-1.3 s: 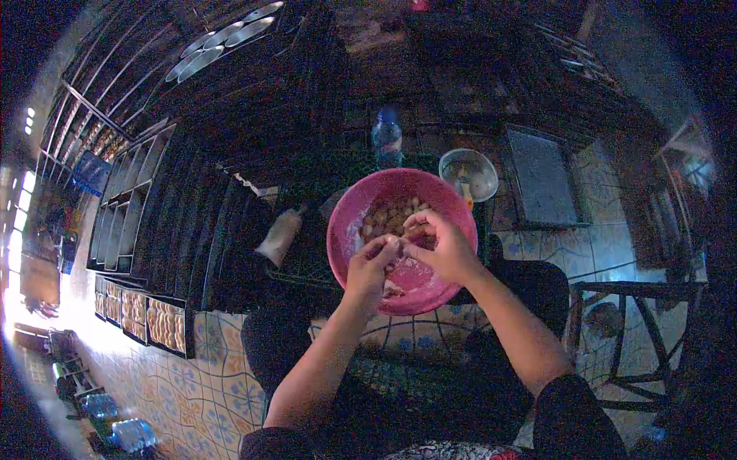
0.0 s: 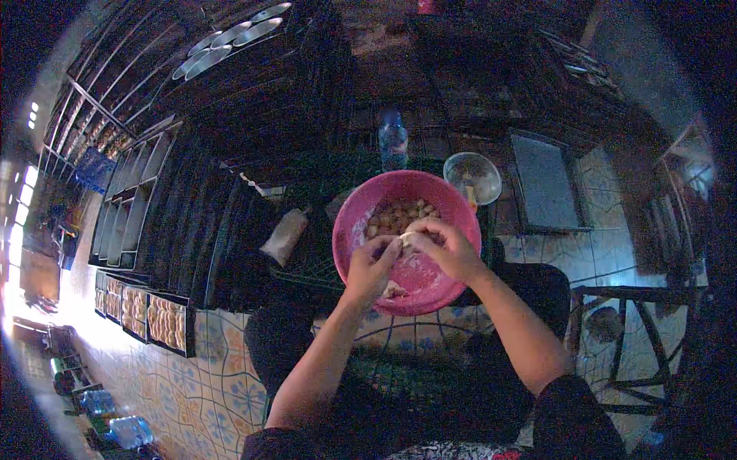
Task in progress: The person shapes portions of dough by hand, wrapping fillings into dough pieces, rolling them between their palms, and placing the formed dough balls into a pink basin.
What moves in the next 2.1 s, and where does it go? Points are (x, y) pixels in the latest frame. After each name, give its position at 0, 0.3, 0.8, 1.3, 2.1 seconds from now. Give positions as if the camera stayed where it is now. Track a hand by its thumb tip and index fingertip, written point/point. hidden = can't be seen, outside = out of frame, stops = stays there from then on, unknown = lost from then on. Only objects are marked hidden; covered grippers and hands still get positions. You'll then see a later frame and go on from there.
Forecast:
left hand: (399, 243)/(401, 240) (403, 245)/(400, 238) (394, 243)/(397, 239) (398, 238)/(391, 227) (401, 244)/(395, 241)
right hand: (412, 237)/(410, 235) (418, 235)/(423, 227) (413, 251)/(405, 241) (417, 237)/(415, 228) (411, 256)/(415, 239)

